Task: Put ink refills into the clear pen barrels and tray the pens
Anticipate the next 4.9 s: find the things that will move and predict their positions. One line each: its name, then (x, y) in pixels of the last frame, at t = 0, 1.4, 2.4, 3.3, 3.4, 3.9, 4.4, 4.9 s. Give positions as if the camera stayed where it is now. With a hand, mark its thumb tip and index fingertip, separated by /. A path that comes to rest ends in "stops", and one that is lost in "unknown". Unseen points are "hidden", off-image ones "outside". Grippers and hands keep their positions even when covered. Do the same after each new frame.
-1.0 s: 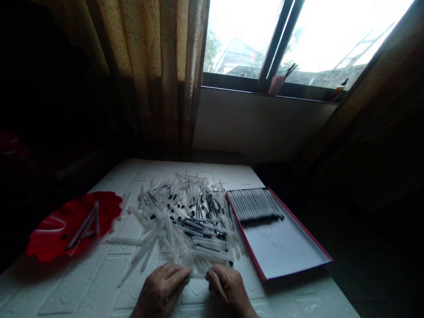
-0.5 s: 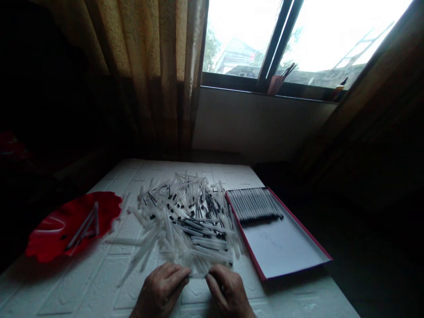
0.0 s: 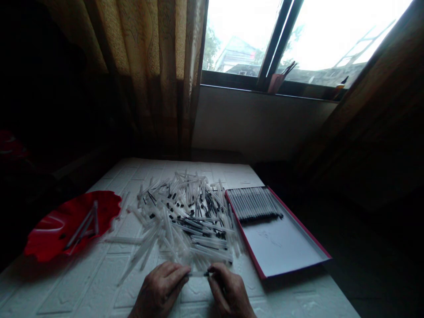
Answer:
clear pen barrel: (197, 274) (197, 275) (198, 277) (201, 285) (211, 277) (219, 266) (217, 268) (218, 272)
left hand: (186, 278)/(192, 271) (187, 279)/(193, 272) (187, 281)/(192, 271) (187, 284)/(189, 274) (180, 270)/(184, 262) (173, 254)/(179, 251) (186, 247)/(186, 245) (179, 261)/(183, 257)
right hand: (211, 278)/(208, 275) (212, 280)/(207, 277) (212, 277)/(209, 284) (218, 295)/(211, 288) (227, 291)/(218, 281) (232, 279)/(226, 269) (231, 281)/(224, 271) (230, 287)/(222, 277)

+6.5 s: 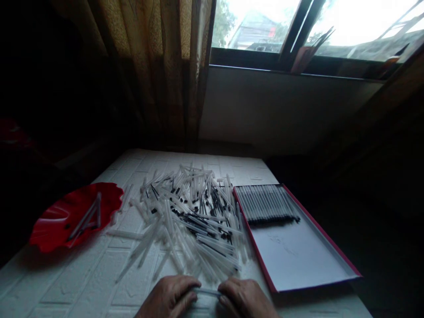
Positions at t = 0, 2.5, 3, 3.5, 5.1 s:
clear pen barrel: (208, 292) (287, 199) (292, 201) (293, 205) (293, 205)
right hand: (224, 298)/(220, 300) (287, 198)/(284, 199) (295, 198)/(291, 198) (228, 262)/(220, 255) (208, 268)/(205, 268)

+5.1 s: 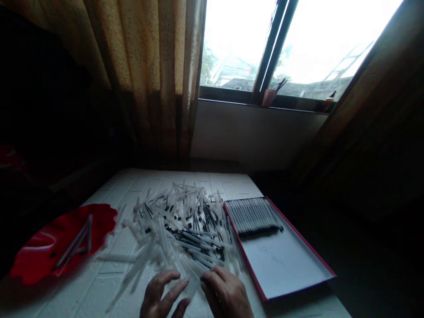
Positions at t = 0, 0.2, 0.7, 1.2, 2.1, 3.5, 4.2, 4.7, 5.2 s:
clear pen barrel: (196, 281) (190, 284) (182, 270) (183, 270) (184, 272) (178, 267) (180, 268) (181, 267) (187, 273)
black ink refill: hidden hidden hidden (217, 200) (215, 242) hidden hidden hidden hidden
small black pen plug: hidden hidden hidden hidden hidden hidden hidden (199, 213) (209, 256)
left hand: (183, 297)/(187, 282) (181, 295)/(186, 280) (177, 283)/(180, 271) (177, 283)/(181, 271) (180, 287)/(182, 274) (172, 283)/(176, 268) (176, 281)/(179, 267) (176, 281)/(180, 268) (180, 287)/(185, 273)
right hand: (204, 281)/(201, 283) (198, 275)/(194, 275) (212, 221)/(207, 223) (217, 214)/(214, 217) (202, 251)/(202, 254) (206, 218)/(200, 216) (191, 213)/(192, 207) (194, 217)/(194, 214) (208, 261)/(206, 258)

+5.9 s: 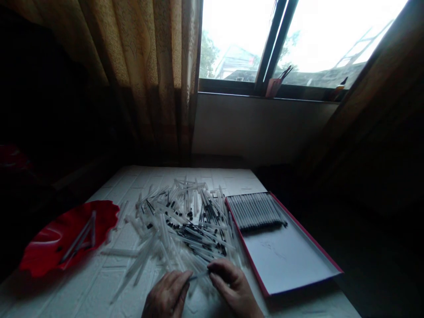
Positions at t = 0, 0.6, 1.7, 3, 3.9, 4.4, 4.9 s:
clear pen barrel: (197, 276) (201, 281) (206, 288) (206, 289) (209, 303) (210, 317) (209, 311)
small black pen plug: (209, 270) (213, 279) (218, 287) (218, 289) hidden hidden hidden
left hand: (187, 287)/(194, 274) (187, 290)/(197, 277) (191, 298)/(200, 283) (190, 295)/(200, 284) (198, 309)/(202, 304) unknown
right hand: (210, 275)/(206, 271) (215, 279)/(212, 283) (220, 283)/(221, 297) (221, 291)/(217, 285) (224, 297)/(221, 307) outside/(210, 314) outside/(217, 312)

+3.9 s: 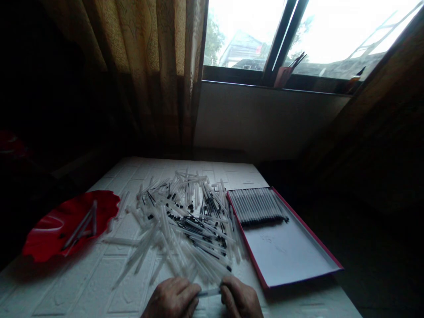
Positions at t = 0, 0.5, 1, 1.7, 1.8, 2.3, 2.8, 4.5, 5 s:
clear pen barrel: (208, 292) (209, 306) (209, 300) (220, 292) (220, 293) (214, 298) (212, 300) (283, 199) (283, 205)
right hand: (224, 288)/(220, 296) (214, 316)/(209, 302) (220, 312)/(216, 300) (232, 302)/(223, 294) (231, 303)/(222, 296) (227, 306)/(220, 300) (220, 303)/(224, 311) (285, 203)/(282, 203) (301, 219)/(293, 214)

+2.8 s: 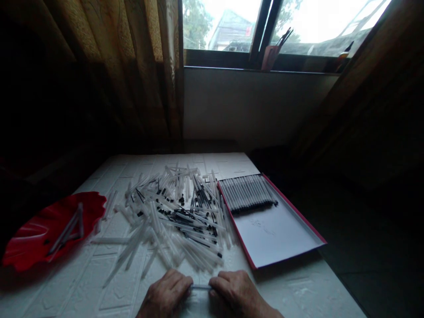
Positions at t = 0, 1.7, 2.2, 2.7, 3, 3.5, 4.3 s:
clear pen barrel: (201, 287) (271, 185) (271, 191) stops
right hand: (210, 288)/(215, 295) (274, 188)/(271, 189) (287, 202)/(279, 198) (213, 270)/(200, 263) (222, 249)/(213, 240) (218, 240)/(215, 240) (217, 262)/(214, 262)

